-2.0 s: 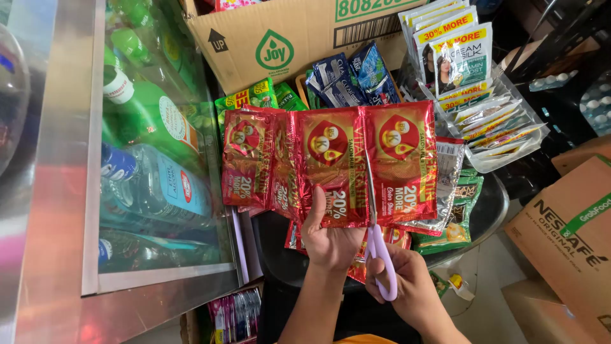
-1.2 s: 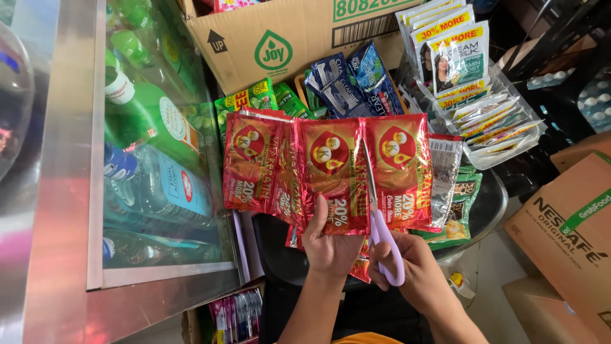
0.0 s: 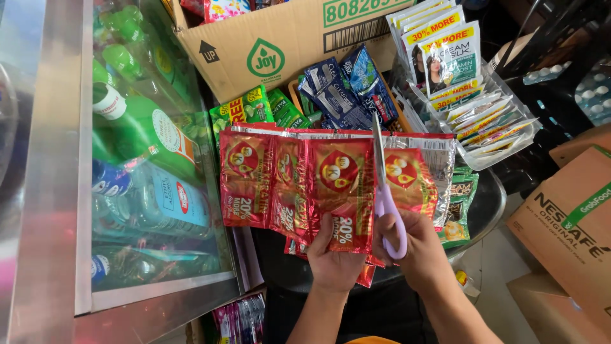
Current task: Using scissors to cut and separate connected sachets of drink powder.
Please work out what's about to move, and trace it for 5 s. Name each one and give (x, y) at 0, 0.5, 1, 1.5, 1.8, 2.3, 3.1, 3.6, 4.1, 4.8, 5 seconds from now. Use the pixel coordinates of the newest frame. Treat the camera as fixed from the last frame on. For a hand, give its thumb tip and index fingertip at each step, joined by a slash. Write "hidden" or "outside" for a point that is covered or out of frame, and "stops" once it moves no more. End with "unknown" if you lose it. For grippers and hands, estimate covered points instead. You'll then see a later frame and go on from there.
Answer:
purple-handled scissors: (385, 194) (402, 146) (495, 205) (358, 278) (356, 277) (356, 255) (355, 252) (356, 246) (357, 242) (355, 234) (356, 224)
strip of red sachets: (310, 189) (300, 171) (293, 155) (288, 158) (283, 159) (296, 170) (293, 173) (299, 178) (301, 182) stops
single red sachet: (409, 183) (380, 149) hidden hidden hidden hidden hidden hidden hidden hidden hidden
left hand: (324, 215)/(350, 194) (315, 193)/(336, 174) (266, 178)/(283, 144) (253, 185)/(272, 151) (249, 188)/(268, 151) (269, 195)/(295, 165) (266, 196)/(289, 163) (270, 202)/(296, 171) (269, 210)/(295, 177) (269, 216)/(294, 186) (275, 216)/(298, 188)
right hand: (386, 213)/(381, 242) (359, 185)/(376, 171) (468, 232)/(450, 216) (365, 308)/(359, 311) (355, 288)/(351, 313) (362, 275)/(341, 271) (353, 286)/(348, 294) (364, 277)/(349, 292) (360, 271)/(355, 286) (348, 264)/(350, 271) (358, 251)/(356, 267)

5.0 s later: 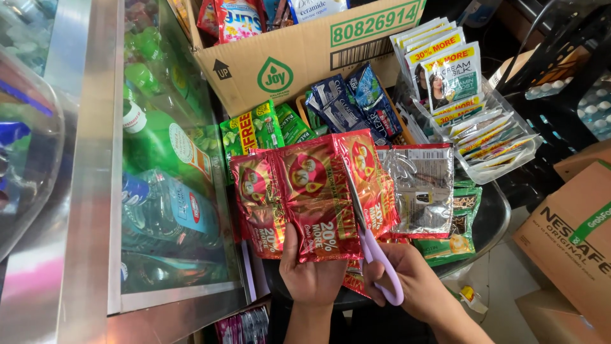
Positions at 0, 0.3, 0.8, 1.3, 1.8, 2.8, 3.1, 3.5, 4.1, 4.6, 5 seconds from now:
purple-handled scissors: (366, 236) (365, 230) (362, 219) (361, 209) (388, 172) (368, 293) (362, 272) stops
strip of red sachets: (310, 198) (313, 196) (313, 197) (311, 199) (305, 184) (316, 181) (318, 184) (321, 184) stops
single red sachet: hidden hidden hidden hidden (371, 166) (382, 174) stops
left hand: (287, 227)/(310, 200) (286, 225)/(312, 197) (290, 227)/(315, 202) (296, 229)/(324, 207) (298, 203)/(322, 177) (287, 212)/(311, 184) (294, 217)/(314, 188) (298, 217)/(318, 188) stops
right hand: (368, 262)/(366, 278) (368, 254)/(368, 276) (372, 242)/(367, 272) (368, 232)/(365, 259) (373, 193)/(369, 204) (369, 316)/(359, 317) (362, 307)/(353, 303) (369, 304)/(357, 301) (372, 304)/(357, 299) (368, 301)/(360, 301) (364, 304)/(359, 303)

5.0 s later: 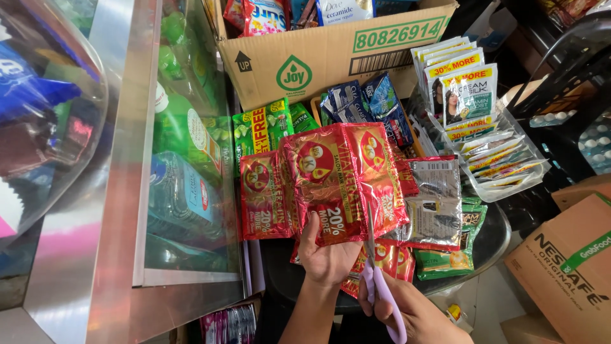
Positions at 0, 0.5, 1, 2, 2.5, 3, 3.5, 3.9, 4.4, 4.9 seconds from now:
purple-handled scissors: (371, 269) (370, 267) (368, 266) (372, 244) (377, 231) (373, 214) (371, 207) (406, 185) (457, 173) (384, 294)
strip of red sachets: (340, 183) (338, 183) (337, 181) (347, 189) (353, 191) (350, 194) (344, 196) (329, 193) (336, 187) (318, 186)
single red sachet: hidden hidden hidden hidden hidden hidden hidden (383, 174) (390, 173) (397, 172)
left hand: (312, 212)/(334, 187) (310, 212)/(333, 187) (304, 211)/(329, 186) (314, 218)/(344, 193) (324, 221)/(350, 201) (325, 226)/(348, 205) (324, 228)/(354, 210) (322, 216)/(351, 196) (303, 207)/(322, 184) (297, 204)/(319, 176)
right hand: (372, 301)/(363, 301) (369, 301)/(363, 300) (361, 296)/(371, 311) (366, 267)/(373, 285) (373, 251)/(372, 279) (391, 228)/(379, 274) (382, 215)/(375, 255) (386, 204)/(391, 206) (417, 201)/(419, 195) (377, 309)/(364, 309)

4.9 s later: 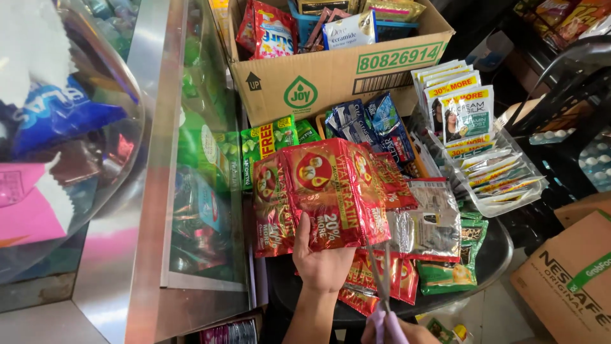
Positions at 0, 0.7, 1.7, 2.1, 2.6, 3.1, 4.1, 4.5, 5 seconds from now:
purple-handled scissors: (387, 308) (376, 302) (375, 291) (373, 291) (374, 292) (376, 290) (377, 278) (379, 272) (382, 260)
strip of red sachets: (323, 198) (324, 204) (328, 206) (329, 207) (329, 207) (329, 206) (333, 210) (335, 213) (336, 220)
left hand: (303, 215)/(324, 189) (299, 225)/(324, 199) (306, 227)/(332, 201) (307, 228)/(332, 201) (307, 228)/(334, 202) (307, 227)/(335, 201) (314, 236)/(338, 209) (313, 239)/(341, 212) (314, 244)/(341, 221)
right hand: (380, 322)/(367, 322) (379, 315)/(364, 329) (384, 328)/(360, 321) (384, 331)/(360, 323) (387, 332)/(359, 325) (389, 326)/(367, 329) (381, 307)/(368, 312) (379, 297)/(374, 314) (380, 288)/(382, 304)

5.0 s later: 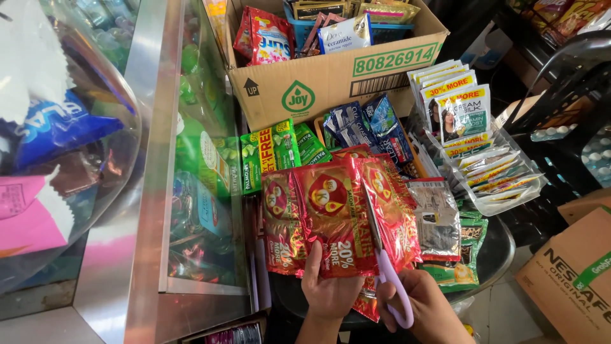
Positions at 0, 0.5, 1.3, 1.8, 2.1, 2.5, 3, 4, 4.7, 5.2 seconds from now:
purple-handled scissors: (383, 258) (379, 249) (383, 254) (391, 264) (393, 263) (395, 265) (390, 258) (414, 204) (501, 226) (394, 310)
strip of red sachets: (336, 219) (330, 222) (353, 234) (376, 256) (376, 256) (376, 258) (360, 262) (351, 225) (383, 228) (339, 203)
single red sachet: hidden hidden hidden (436, 234) (438, 236) (438, 243) (429, 239) (389, 183) stops
left hand: (315, 243)/(341, 220) (312, 246)/(338, 226) (352, 172)/(333, 138) (377, 249)/(416, 194) (382, 254)/(418, 202) (381, 258)/(418, 211) (379, 258)/(414, 208) (375, 185)/(361, 100) (320, 256)/(357, 227) (299, 226)/(323, 197)
right hand: (381, 285)/(384, 301) (390, 275)/(386, 299) (382, 281)/(384, 286) (397, 297)/(391, 292) (402, 296)/(393, 262) (400, 301)/(415, 321) (390, 283)/(388, 283) (373, 228)/(379, 217) (432, 249)/(437, 230) (410, 304)/(395, 315)

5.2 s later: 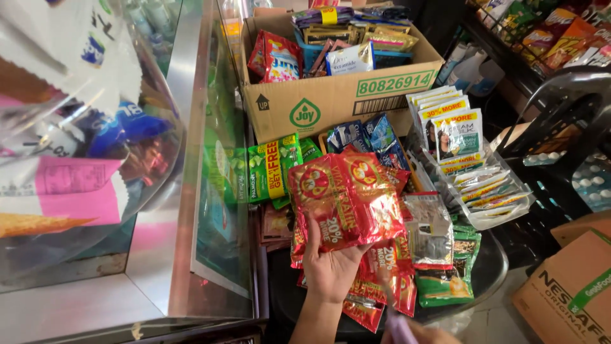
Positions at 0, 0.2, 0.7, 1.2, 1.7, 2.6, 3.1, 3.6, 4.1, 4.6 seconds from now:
purple-handled scissors: (393, 315) (381, 313) (377, 285) (375, 284) (375, 285) (373, 285) (373, 276) (378, 266) (378, 253) (378, 242)
strip of red sachets: (346, 201) (344, 206) (350, 213) (347, 211) (348, 212) (352, 207) (357, 213) (365, 221) (366, 226) (347, 232)
left hand: (309, 220)/(331, 195) (313, 230)/(333, 207) (323, 232)/(341, 211) (320, 232)/(342, 211) (320, 233)/(342, 213) (318, 234)/(340, 213) (321, 240)/(342, 217) (326, 248)/(352, 230) (329, 251)/(353, 233) (330, 254)/(357, 237)
right hand: (410, 308)/(394, 321) (394, 321)/(385, 323) (383, 319)/(371, 314) (382, 315)/(368, 313) (389, 319)/(367, 316) (373, 315)/(372, 321) (382, 307)/(370, 315) (384, 295)/(368, 303) (385, 279)/(375, 298) (381, 264)/(374, 286)

